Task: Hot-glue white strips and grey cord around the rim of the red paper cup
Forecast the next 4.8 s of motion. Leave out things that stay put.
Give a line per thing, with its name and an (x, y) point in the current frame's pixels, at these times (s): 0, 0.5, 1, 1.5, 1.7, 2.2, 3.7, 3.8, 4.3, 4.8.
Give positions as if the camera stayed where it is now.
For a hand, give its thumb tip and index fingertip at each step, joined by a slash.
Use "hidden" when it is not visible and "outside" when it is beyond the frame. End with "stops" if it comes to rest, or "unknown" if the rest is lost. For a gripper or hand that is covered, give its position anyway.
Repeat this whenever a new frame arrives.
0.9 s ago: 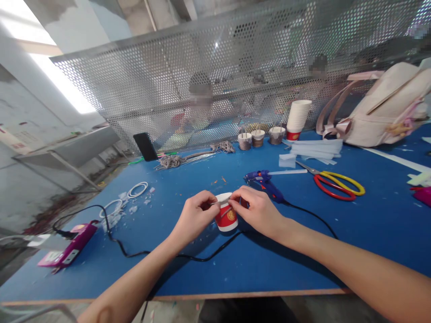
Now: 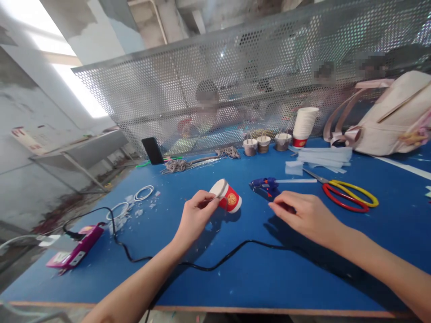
red paper cup: (227, 196) (229, 196) (229, 195) (232, 196) (233, 196) (232, 200) (234, 205) stops
blue hot glue gun: (266, 186) (265, 185) (272, 207) (265, 216) (263, 221) (267, 215) (268, 217) (270, 212) (262, 223) (273, 201)
grey cord: (223, 190) (223, 190) (224, 192) (230, 193) (229, 194) stops
left hand: (227, 201)/(226, 206) (229, 200)/(228, 205) (230, 204)/(230, 207) (233, 208)/(233, 210) (234, 208)/(234, 211) (233, 209)/(235, 213) stops
right hand: (279, 205)/(284, 213) (273, 194)/(277, 199) (268, 213)/(272, 216) (262, 221)/(268, 227) (261, 225)/(266, 228) (265, 220)/(270, 224) (265, 221)/(271, 229) (265, 218)/(275, 227) (261, 228)/(269, 233) (270, 207)/(277, 218)

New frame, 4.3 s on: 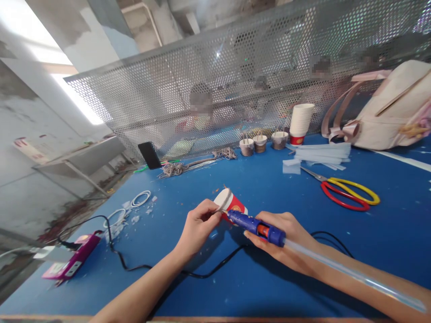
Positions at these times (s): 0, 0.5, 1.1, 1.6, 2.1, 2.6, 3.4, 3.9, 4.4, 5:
red paper cup: (230, 205) (230, 209) (226, 204) (223, 201) (221, 205) (225, 210) (225, 212) (223, 209) (217, 211) (219, 214)
blue hot glue gun: (257, 228) (268, 204) (264, 187) stops
grey cord: (227, 201) (225, 201) (221, 198) (223, 200) (223, 204) (223, 207) (225, 210) (224, 212) (219, 216) (224, 213)
left hand: (230, 213)/(230, 221) (227, 213)/(229, 220) (224, 210)/(225, 215) (226, 212)/(228, 218) (226, 213)/(231, 218) (228, 215)/(231, 221) (227, 216)/(232, 226) (221, 213)/(230, 210) (216, 210)/(230, 213) (229, 216)/(232, 219)
right hand: (256, 232)/(265, 238) (265, 211)/(274, 221) (267, 193)/(275, 199) (238, 220)/(241, 218) (240, 212)/(241, 218) (243, 208)/(241, 213) (242, 209)/(233, 207) (242, 211)/(236, 212) (238, 214)/(237, 216) (237, 213)/(236, 213)

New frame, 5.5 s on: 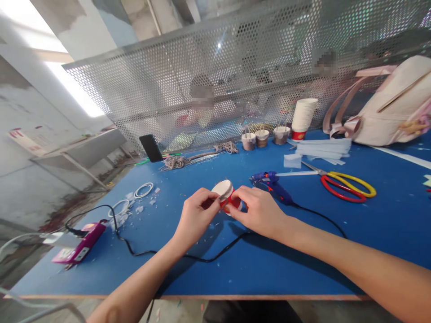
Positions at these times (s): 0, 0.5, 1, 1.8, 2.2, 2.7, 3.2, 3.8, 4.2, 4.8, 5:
red paper cup: (227, 196) (228, 198) (229, 201) (230, 206) (231, 209) (230, 212) (226, 200) (226, 202) (226, 201) (226, 192) (226, 193)
blue hot glue gun: (269, 180) (269, 180) (269, 180) (269, 180) (269, 180) (269, 180) (269, 180) (269, 180) (267, 180) (265, 194) (258, 205)
left hand: (226, 201)/(231, 204) (234, 206)/(235, 208) (231, 204)/(231, 211) (231, 208)/(235, 212) (230, 206)/(228, 216) (228, 204)/(223, 216) (224, 195)/(229, 192) (224, 203)/(231, 203) (226, 198)/(227, 202) (222, 198)/(226, 195) (227, 196)/(229, 195)
right hand: (235, 207)/(241, 207) (243, 202)/(245, 208) (238, 205)/(244, 208) (245, 201)/(246, 209) (246, 198)/(246, 205) (245, 200)/(233, 197) (244, 199)/(239, 201) (261, 196)/(248, 196) (278, 190)/(284, 191) (265, 203)/(269, 209) (259, 211)/(264, 217)

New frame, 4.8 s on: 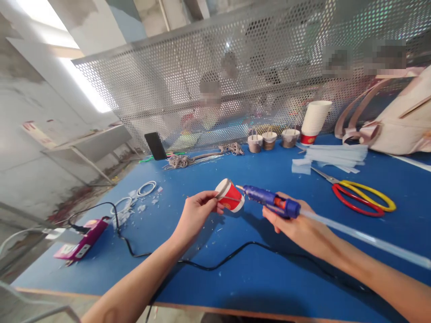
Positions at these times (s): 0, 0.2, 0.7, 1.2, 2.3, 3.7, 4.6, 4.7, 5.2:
red paper cup: (230, 196) (230, 196) (234, 195) (234, 196) (234, 201) (235, 201) (234, 199) (235, 201) (239, 214)
blue hot glue gun: (272, 201) (264, 212) (259, 218) (258, 220) (265, 213) (265, 215) (279, 184) stops
grey cord: (226, 191) (227, 191) (230, 193) (230, 193) (230, 195) (231, 194) (229, 192) (231, 198) (232, 204)
left hand: (226, 201)/(230, 198) (231, 200)/(233, 199) (235, 203)/(236, 203) (235, 203)/(237, 203) (231, 205)/(233, 205) (233, 203)/(235, 204) (233, 202)/(235, 201) (234, 202)/(236, 202) (238, 208)/(245, 209)
right hand: (271, 210)/(275, 216) (264, 218)/(269, 224) (261, 223)/(267, 229) (263, 224)/(268, 228) (265, 217)/(275, 227) (263, 221)/(272, 229) (276, 205)/(280, 208) (256, 211)/(260, 212) (248, 199)/(252, 209)

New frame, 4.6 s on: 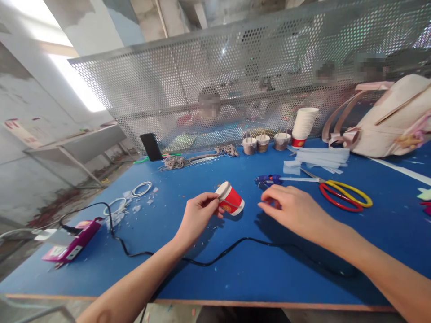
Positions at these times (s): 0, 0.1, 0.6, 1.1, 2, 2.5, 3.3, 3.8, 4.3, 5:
red paper cup: (230, 198) (231, 200) (234, 213) (235, 212) (235, 214) (235, 215) (232, 217) (233, 212) (228, 205) (230, 211)
grey cord: (225, 192) (227, 198) (228, 203) stops
left hand: (229, 201)/(231, 200) (230, 201)/(232, 201) (233, 207)/(240, 208) (235, 209)/(239, 209) (232, 212)/(237, 213) (235, 210)/(237, 212) (229, 205)/(232, 211) (229, 206)/(234, 208) stops
right hand: (269, 204)/(273, 206) (251, 209)/(254, 210) (243, 198)/(247, 207) (248, 198)/(250, 208) (248, 199)/(251, 209) (247, 200)/(251, 211) (246, 200)/(252, 205) (248, 204)/(243, 205) (244, 204)/(238, 201) (245, 202)/(247, 207)

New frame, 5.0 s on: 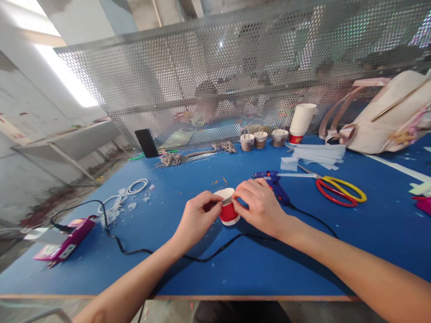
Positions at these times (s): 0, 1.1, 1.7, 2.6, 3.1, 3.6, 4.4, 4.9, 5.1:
red paper cup: (228, 207) (227, 207) (227, 207) (229, 199) (226, 197) (215, 185) (227, 197) stops
blue hot glue gun: (271, 179) (271, 179) (271, 179) (271, 179) (271, 179) (271, 179) (265, 179) (261, 193) (261, 199)
grey cord: (227, 200) (227, 201) (228, 202) (225, 193) (224, 194) (215, 181) (223, 190) stops
left hand: (229, 204)/(232, 207) (228, 208)/(229, 209) (230, 209)/(229, 210) (223, 199)/(228, 201) (228, 202)/(234, 200) (221, 189)/(227, 185) (231, 198)/(233, 198) (231, 196)/(228, 205) (232, 199)/(230, 204)
right hand: (243, 198)/(244, 204) (245, 199)/(247, 206) (245, 199)/(246, 207) (234, 214)/(235, 190) (239, 207)/(238, 188) (285, 194)/(285, 199) (273, 187)/(275, 189) (263, 202)/(264, 205) (262, 209)/(265, 214)

